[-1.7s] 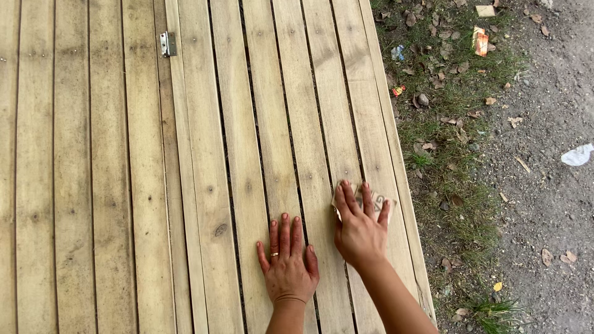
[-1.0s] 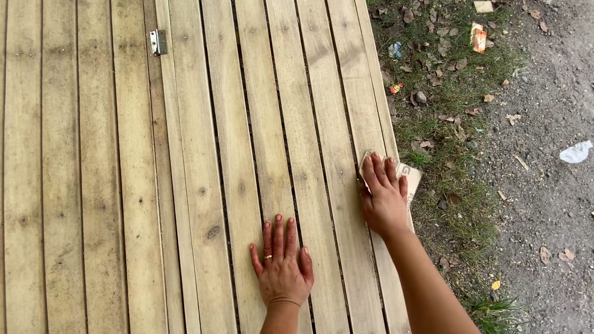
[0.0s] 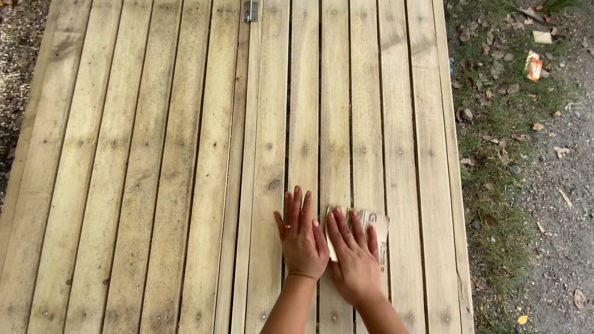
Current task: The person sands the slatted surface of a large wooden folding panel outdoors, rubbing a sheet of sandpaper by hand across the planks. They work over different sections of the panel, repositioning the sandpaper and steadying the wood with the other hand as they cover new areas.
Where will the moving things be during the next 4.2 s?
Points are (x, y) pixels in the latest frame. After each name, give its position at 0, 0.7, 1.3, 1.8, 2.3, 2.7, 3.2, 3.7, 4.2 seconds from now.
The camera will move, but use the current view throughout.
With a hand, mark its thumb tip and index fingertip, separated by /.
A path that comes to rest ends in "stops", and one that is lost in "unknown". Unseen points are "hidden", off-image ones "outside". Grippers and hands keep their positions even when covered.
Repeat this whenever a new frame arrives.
reddish-brown sandpaper sheet with printed beige back: (358, 237) (298, 155) (322, 177) (307, 171) (288, 179) (292, 176) (287, 175) (291, 169) (267, 196)
left hand: (313, 216)/(307, 187) (230, 196)/(221, 168) (232, 201)/(221, 171) stops
right hand: (332, 253)/(329, 209) (270, 161)/(275, 126) (348, 163)/(343, 163) (307, 173)/(310, 174) (286, 188)/(285, 170) (287, 189)/(288, 173) (289, 188)/(287, 168) (290, 196)/(289, 177) (281, 215)/(271, 184)

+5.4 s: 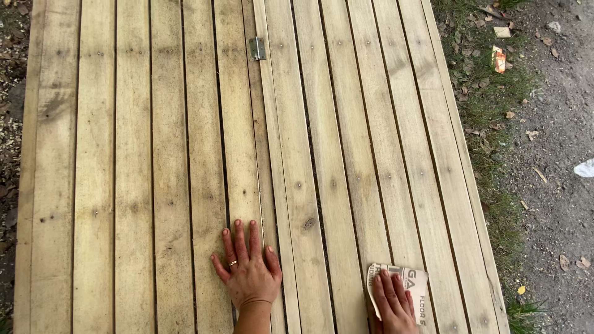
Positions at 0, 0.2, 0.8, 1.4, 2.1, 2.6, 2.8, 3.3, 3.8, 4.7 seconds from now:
reddish-brown sandpaper sheet with printed beige back: (399, 293) (392, 194) outside (417, 201) (382, 190) (373, 183) (363, 198) (388, 186) (383, 202) (376, 188)
left hand: (268, 248)/(253, 221) (267, 247)/(252, 221) (315, 234)/(301, 205) (363, 219)/(347, 189) (362, 222)/(344, 190) (362, 224)/(343, 192) (363, 218)/(347, 188) (362, 222)/(345, 190) stops
right hand: (370, 292)/(373, 261) (363, 196)/(369, 167) (388, 320)/(385, 297) (445, 187)/(431, 188) (378, 212)/(380, 183) (378, 201)/(377, 177) (375, 211)/(378, 184) (385, 211)/(382, 200) (381, 211)/(379, 193) (381, 218)/(378, 193)

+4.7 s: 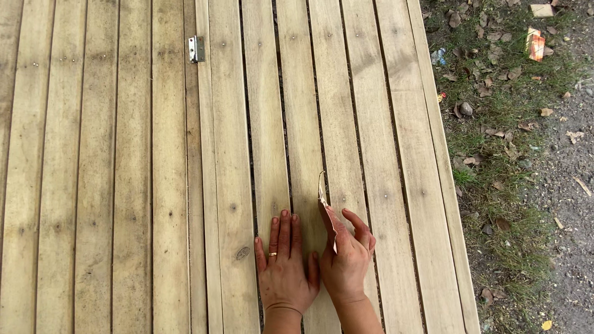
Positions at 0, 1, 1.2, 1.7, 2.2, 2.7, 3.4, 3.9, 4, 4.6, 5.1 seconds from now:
reddish-brown sandpaper sheet with printed beige back: (328, 212) (326, 160) (317, 166) outside outside hidden hidden hidden hidden (589, 217) (387, 146)
left hand: (312, 251)/(291, 215) (311, 249)/(292, 211) (308, 246)/(292, 206) outside outside unknown
right hand: (332, 248)/(326, 219) (303, 172)/(309, 137) (289, 169)/(289, 129) outside unknown

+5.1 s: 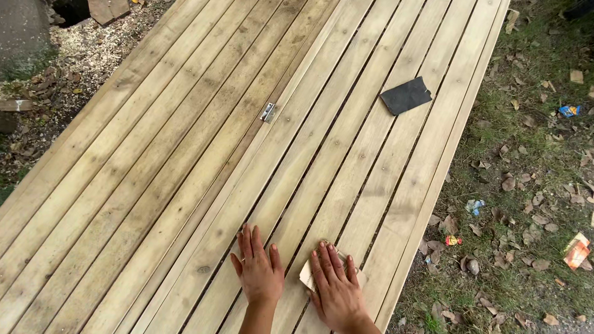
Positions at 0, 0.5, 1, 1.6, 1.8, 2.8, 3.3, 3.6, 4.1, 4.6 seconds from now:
reddish-brown sandpaper sheet with printed beige back: (329, 272) (366, 135) (371, 125) (317, 265) (331, 250) (368, 162) (373, 174) (354, 227) (362, 205) (365, 197)
left hand: (277, 224)/(252, 200) (275, 217)/(256, 191) (274, 219)/(256, 194) (276, 218)/(258, 194) (280, 213)/(277, 196) (396, 170)/(392, 146) (396, 187)/(393, 162) (378, 238)/(375, 210) (386, 212)/(382, 190) (388, 202)/(385, 180)
right hand: (292, 270)/(302, 221) (338, 136)/(344, 107) (346, 121)/(353, 100) (301, 266)/(295, 252) (352, 234)/(336, 234) (431, 182)/(452, 173) (438, 187)/(433, 194) (437, 187)/(433, 196) stops

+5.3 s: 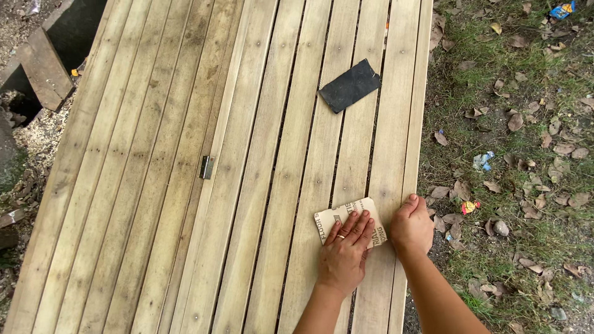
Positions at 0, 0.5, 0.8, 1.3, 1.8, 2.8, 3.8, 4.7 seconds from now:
reddish-brown sandpaper sheet with printed beige back: (350, 225) (275, 243) (275, 199) (285, 167) (299, 295) (309, 163) (263, 268) (239, 155)
left hand: (364, 252)/(368, 225) (304, 248)/(293, 218) (302, 206)/(293, 180) (311, 166)/(303, 142) (324, 285)/(315, 265) (331, 171)/(325, 149) (287, 275)/(280, 246) (265, 155)/(257, 133)
right hand: (415, 193)/(409, 199) (415, 194)/(413, 200) (415, 192)/(414, 198) (414, 194)/(414, 200) (379, 184)/(391, 158) (372, 187)/(373, 159) (372, 192)/(374, 161) (353, 161)/(354, 136)

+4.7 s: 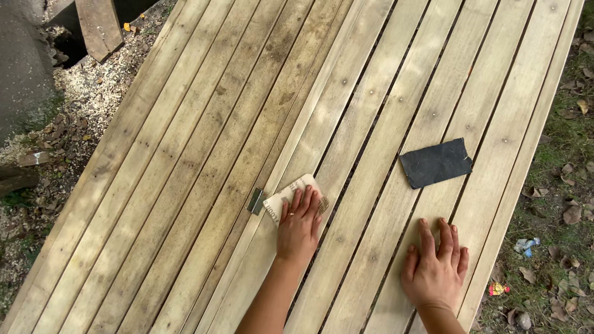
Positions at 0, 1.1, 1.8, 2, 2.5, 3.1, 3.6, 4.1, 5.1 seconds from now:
reddish-brown sandpaper sheet with printed beige back: (295, 202) (385, 119) (349, 239) (420, 114) (397, 225) (423, 227) (481, 79) (354, 188) (400, 120)
black sandpaper sheet: (436, 163) (436, 163) (410, 258) (430, 262) hidden hidden hidden hidden hidden
left hand: (324, 211)/(319, 183) (410, 127)/(410, 102) (378, 251)/(372, 220) (448, 131)/(443, 105) (418, 229)/(429, 202) (450, 233)/(457, 207) (507, 92)/(506, 70) (379, 198)/(376, 172) (426, 129)/(416, 104)
right hand: (414, 244)/(423, 216) (406, 250)/(418, 225) (415, 254)/(416, 223) (504, 163)/(536, 152) (517, 155)/(505, 166) (519, 151)/(511, 163) (523, 150)/(511, 163) (514, 156)/(510, 171) (512, 53)/(515, 26)

